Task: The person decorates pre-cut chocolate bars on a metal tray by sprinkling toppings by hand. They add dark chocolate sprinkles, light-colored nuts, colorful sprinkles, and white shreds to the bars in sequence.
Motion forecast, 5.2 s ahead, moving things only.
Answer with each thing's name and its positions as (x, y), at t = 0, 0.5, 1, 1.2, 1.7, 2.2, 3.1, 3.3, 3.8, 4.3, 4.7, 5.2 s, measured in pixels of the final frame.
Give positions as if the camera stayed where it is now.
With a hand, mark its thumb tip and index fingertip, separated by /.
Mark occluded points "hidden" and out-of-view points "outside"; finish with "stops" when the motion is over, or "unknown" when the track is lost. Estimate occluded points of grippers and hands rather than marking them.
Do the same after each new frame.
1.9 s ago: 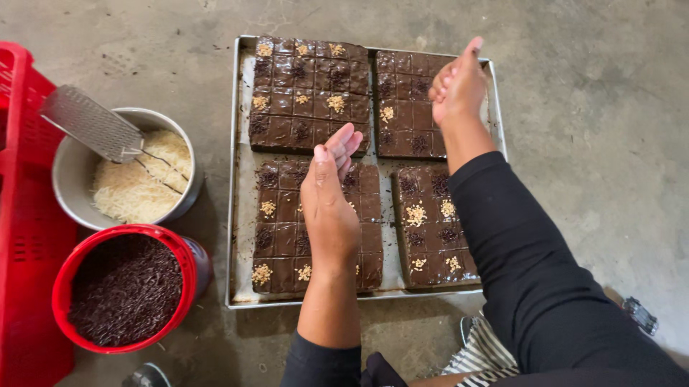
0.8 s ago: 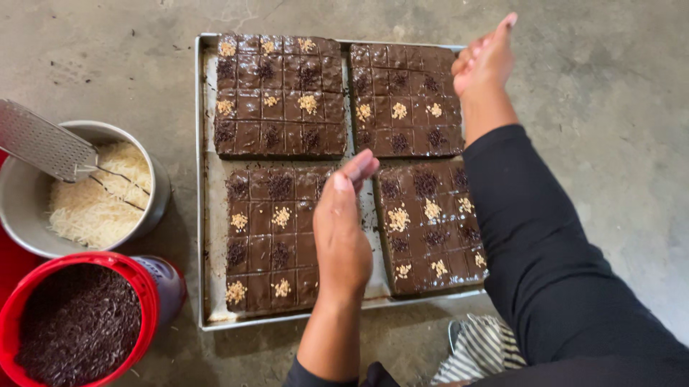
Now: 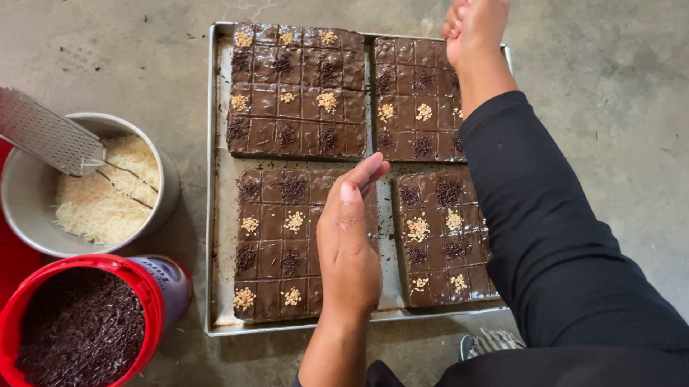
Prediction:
handful of chopped nuts: (461, 26) (424, 21) (395, 50) (379, 66) outside outside hidden hidden hidden hidden hidden hidden
left hand: (342, 188)/(375, 159) (321, 182)/(354, 153) (299, 180)/(336, 144) (219, 202)/(280, 137) outside outside outside outside outside outside outside outside
right hand: outside/(473, 4) outside unknown

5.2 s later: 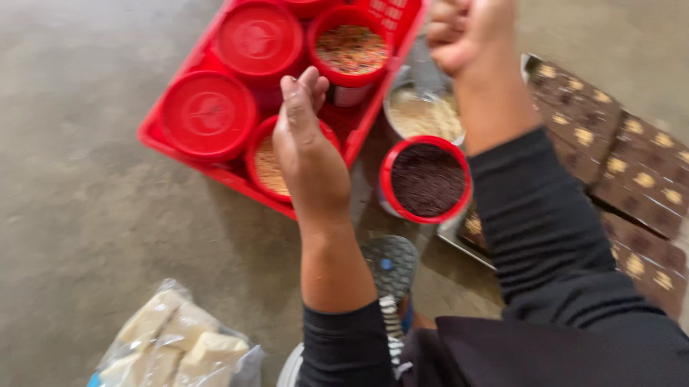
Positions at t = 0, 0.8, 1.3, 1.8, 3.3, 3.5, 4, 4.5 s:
handful of colorful sprinkles: (458, 30) (592, 199) (564, 183) (560, 187) (598, 259) (586, 270) (571, 261) (538, 245)
left hand: (286, 86)/(314, 66) (521, 185)/(524, 186) (521, 181)/(521, 185) (518, 180)/(521, 183) (532, 188)/(535, 190) (536, 206)/(537, 208) (529, 193)/(533, 194) (526, 183)/(530, 181)
right hand: outside (642, 171)/(618, 191) (615, 155)/(580, 177) (617, 167)/(580, 181) (664, 250)/(620, 256) (650, 261)/(604, 267) (633, 252)/(590, 259) (592, 227)/(554, 238)

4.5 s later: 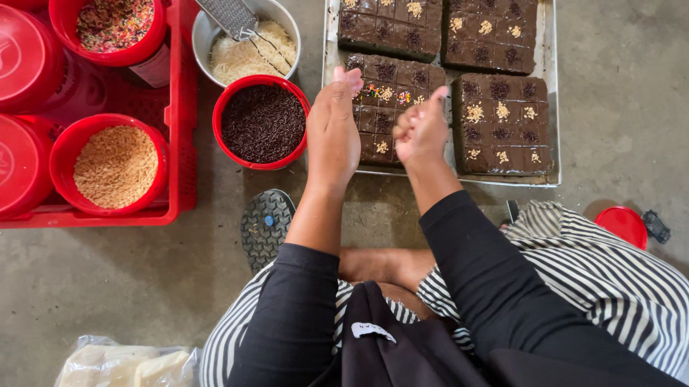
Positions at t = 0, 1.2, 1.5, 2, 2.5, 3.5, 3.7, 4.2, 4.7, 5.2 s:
handful of colorful sprinkles: (415, 129) (538, 90) (507, 88) (544, 91) (557, 100) (566, 149) (563, 145) (538, 145) (505, 138) (557, 104)
left hand: (338, 77)/(356, 73) (466, 66)/(473, 69) (459, 82)/(471, 81) (472, 93)/(477, 93) (488, 103)/(488, 106) (489, 103)/(493, 105) (488, 100)/(491, 102) (486, 103)/(488, 103) (474, 96)/(479, 96) (468, 91)/(473, 92)
right hand: (448, 91)/(424, 116) (550, 41)/(542, 75) (521, 50)/(509, 85) (575, 49)/(552, 82) (598, 60)/(569, 90) (601, 118)/(572, 147) (600, 111)/(573, 140) (564, 106)/(545, 137) (519, 102)/(506, 136) (584, 63)/(564, 93)

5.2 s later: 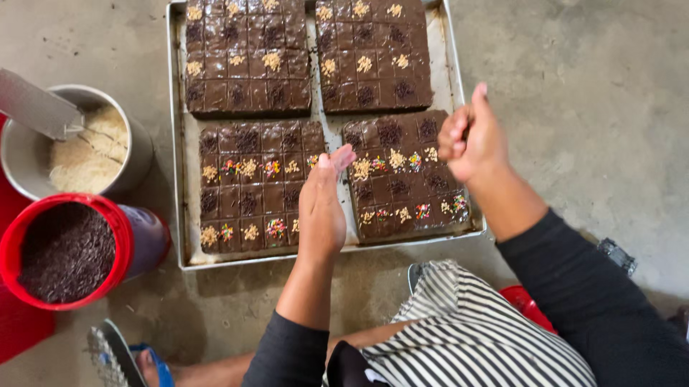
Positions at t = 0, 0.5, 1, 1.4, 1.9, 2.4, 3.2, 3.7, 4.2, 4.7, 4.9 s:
handful of colorful sprinkles: (463, 137) (447, 35) (422, 33) (404, 32) (380, 29) (125, 78) hidden hidden hidden hidden hidden
left hand: (321, 160)/(346, 149) (314, 158)/(342, 147) (310, 153)/(341, 140) (295, 149)/(328, 135) (276, 147)/(312, 132) outside outside outside outside outside outside
right hand: (483, 86)/(467, 124) outside/(460, 18) outside/(434, 14) outside/(409, 14) outside/(391, 5) outside/(119, 55) outside (10, 290)/outside outside outside outside

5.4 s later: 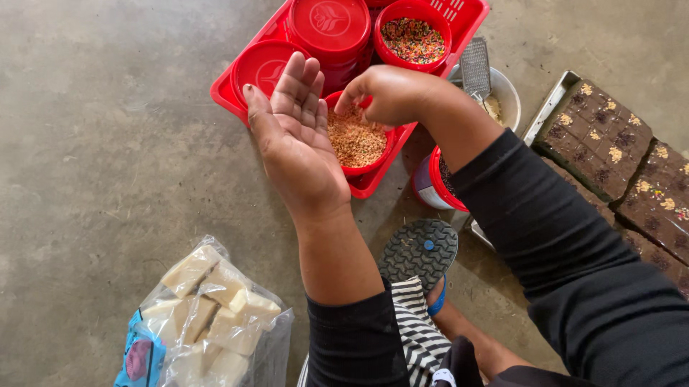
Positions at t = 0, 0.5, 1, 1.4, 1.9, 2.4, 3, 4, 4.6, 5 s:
handful of colorful sprinkles: hidden hidden hidden hidden (416, 24) (441, 11) outside outside outside outside
left hand: (244, 96)/(297, 53) (246, 97)/(298, 57) (311, 76)/(349, 53) (301, 81)/(337, 60) (294, 79)/(334, 55) (300, 65)/(353, 53) (610, 115)/(625, 113) (609, 163)/(618, 164) (602, 165)/(605, 168) (599, 164)/(605, 167)
right hand: (368, 126)/(342, 114) (359, 134)/(336, 120) (381, 37)/(374, 34) (384, 44)/(392, 48) outside/(405, 5) outside outside outside outside outside

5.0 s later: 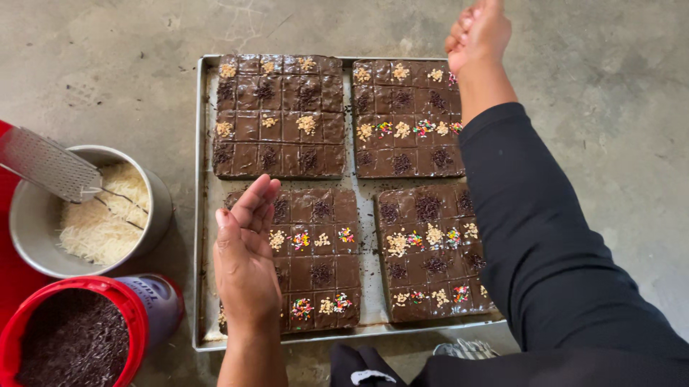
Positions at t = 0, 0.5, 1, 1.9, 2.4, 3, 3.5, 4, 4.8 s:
handful of colorful sprinkles: (467, 37) (436, 36) (415, 34) (346, 9) (309, 15) (287, 40) (290, 69) (331, 82) (413, 71)
left hand: (215, 213)/(262, 180) (179, 218)/(229, 181) (159, 226)/(211, 183) (125, 230)/(181, 181) (118, 230)/(178, 181) (106, 235)/(170, 180) (84, 249)/(151, 185) (83, 254)/(151, 188) (70, 259)/(140, 188)
right hand: outside/(481, 15) outside/(443, 14) outside/(423, 11) outside outside outside/(283, 15) (290, 9)/(292, 50) (343, 18)/(339, 63) (444, 26)/(418, 57)

